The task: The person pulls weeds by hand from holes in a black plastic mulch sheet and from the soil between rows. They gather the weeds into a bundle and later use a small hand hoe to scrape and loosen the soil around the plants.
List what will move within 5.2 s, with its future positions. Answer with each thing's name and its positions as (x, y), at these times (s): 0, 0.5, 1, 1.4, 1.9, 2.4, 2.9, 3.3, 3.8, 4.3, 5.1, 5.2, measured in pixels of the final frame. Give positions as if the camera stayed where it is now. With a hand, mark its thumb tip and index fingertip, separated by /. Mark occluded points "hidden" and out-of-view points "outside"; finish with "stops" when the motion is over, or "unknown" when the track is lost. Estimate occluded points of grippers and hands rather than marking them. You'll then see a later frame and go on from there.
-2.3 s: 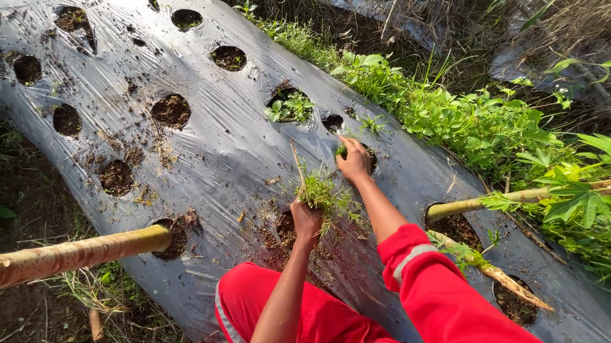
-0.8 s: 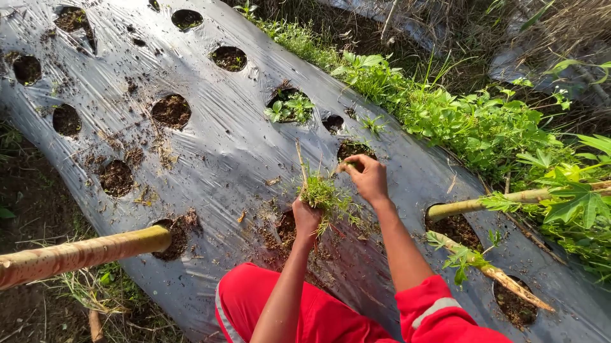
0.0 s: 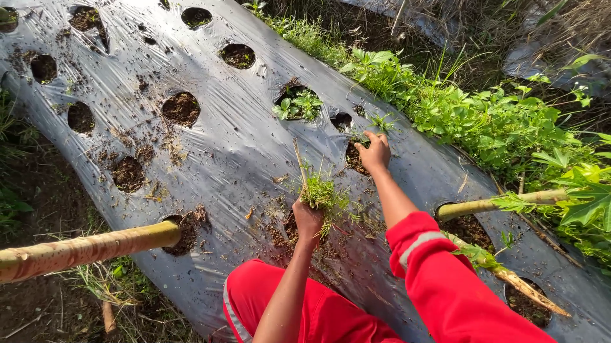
bundle of green weeds: (320, 194) (316, 193) (318, 195) (319, 196) (323, 192) (324, 189) (337, 178) (342, 176) (327, 177) (329, 177) (342, 166) (345, 166)
left hand: (320, 205)/(322, 193) (317, 205)/(318, 193) (320, 209)/(321, 198) (318, 210)/(317, 195) (323, 207)/(321, 191) (323, 203)/(324, 192) (336, 194)/(333, 177) (342, 192)/(336, 180) (326, 190)/(324, 183) (325, 194)/(323, 190) (346, 182)/(345, 173) (350, 181)/(349, 171)
right hand: (356, 146)/(364, 134) (367, 141)/(370, 142) (388, 121)/(386, 123) (388, 152)/(390, 148) (340, 192)/(330, 182) (376, 153)/(376, 149) (378, 142)/(377, 142) (352, 174)/(349, 168) (346, 160)/(347, 157) (357, 159)/(358, 157) (382, 121)/(392, 117) (384, 123)/(388, 119)

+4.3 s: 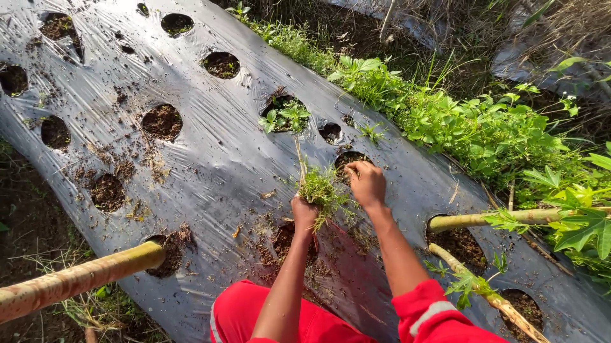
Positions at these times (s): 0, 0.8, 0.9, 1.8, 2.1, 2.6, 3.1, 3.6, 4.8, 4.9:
bundle of green weeds: (319, 190) (332, 178) (334, 178) (338, 182) (339, 183) (338, 190) (322, 195) (315, 181) (279, 147) (288, 143)
small spiky grass tuft: (370, 132) (373, 123) (371, 124) (376, 119) (381, 117) (385, 125) (403, 99) (345, 151) hidden hidden
left hand: (315, 207)/(312, 203) (336, 195)/(334, 185) (340, 193)/(338, 183) (336, 204)/(338, 191) (336, 205)/(338, 190) (334, 210)/(337, 196) (325, 217)/(321, 208) (320, 201)/(315, 186) (284, 159)/(276, 146) (285, 151)/(274, 132)
right hand: (346, 172)/(346, 170) (371, 131)/(381, 127) (373, 132)/(377, 128) (380, 125)/(384, 125) (384, 120)/(387, 120) (386, 126)/(394, 120) (409, 97)/(408, 91) (340, 157)/(346, 158) (298, 116)/(305, 111) (298, 113)/(304, 112)

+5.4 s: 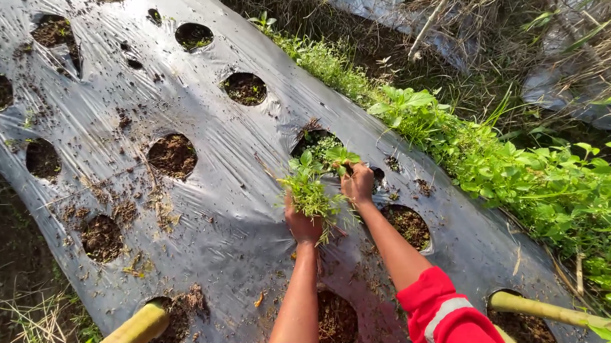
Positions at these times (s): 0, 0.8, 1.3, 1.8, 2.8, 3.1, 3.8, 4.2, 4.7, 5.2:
broad-leaved weed: (341, 159) (317, 176) hidden hidden hidden hidden hidden hidden hidden hidden
left hand: (318, 203)/(304, 186) (311, 213)/(310, 185) (320, 208)/(309, 187) (321, 206)/(310, 186) (314, 209)/(299, 188) (314, 206)/(304, 190) (320, 210)/(302, 189) stops
right hand: (340, 166)/(341, 164) (329, 189)/(325, 186) (333, 153)/(336, 145) (345, 135)/(346, 135) (312, 168)/(311, 165) (320, 147)/(318, 151) (314, 184)/(307, 175) (309, 151)/(310, 143) (317, 139)/(317, 135) (314, 174)/(316, 168)

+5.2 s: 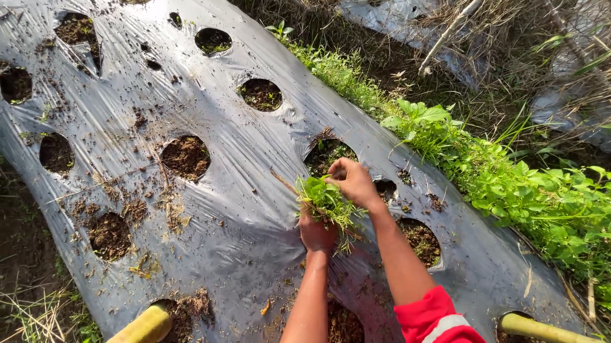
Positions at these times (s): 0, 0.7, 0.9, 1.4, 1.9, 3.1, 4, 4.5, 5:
left hand: (329, 223)/(309, 201) (332, 224)/(311, 201) (331, 224)/(311, 201) (330, 225)/(319, 207) (331, 223)/(323, 206) (330, 220)/(321, 204) (332, 221)/(323, 206) (331, 221)/(323, 207) (331, 216)/(327, 208)
right hand: (326, 184)/(328, 178) (319, 148)/(321, 141) (322, 147)/(321, 143) (350, 167)/(348, 166) (331, 174)/(331, 172) (327, 198)/(319, 190) (349, 149)/(350, 146) (329, 186)/(328, 182) (338, 159)/(329, 152)

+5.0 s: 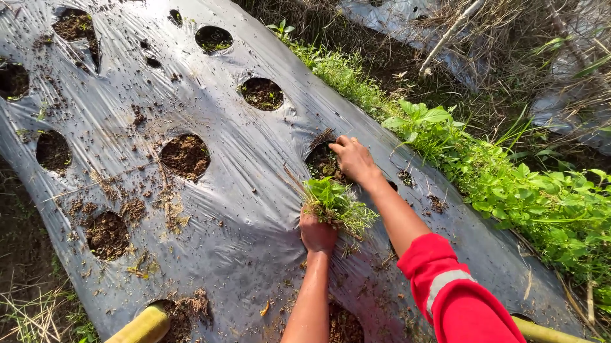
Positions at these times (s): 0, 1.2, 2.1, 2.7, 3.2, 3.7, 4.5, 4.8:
right hand: (338, 155)/(330, 148) (337, 171)/(332, 169) (342, 130)/(343, 129) (350, 191)/(341, 183) (353, 168)/(351, 167) (353, 166)/(353, 167) (343, 151)/(346, 145) (344, 145)/(344, 146)

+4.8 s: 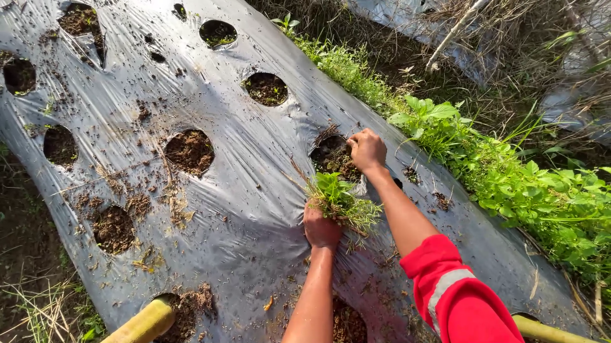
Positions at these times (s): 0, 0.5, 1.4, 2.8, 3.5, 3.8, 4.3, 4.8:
bundle of green weeds: (338, 198) (336, 199) (335, 201) (334, 198) (296, 204) (277, 261) outside outside
left hand: (337, 208)/(330, 200) (335, 222)/(326, 209) (334, 219)/(327, 209) (334, 216)/(326, 204) (305, 201)/(310, 203) (308, 255)/(306, 232) outside outside
right hand: (349, 141)/(350, 143) (338, 178)/(338, 178) (320, 166)/(318, 163) (348, 175)/(341, 172) (361, 198)/(359, 192) (332, 311)/(330, 282) outside outside

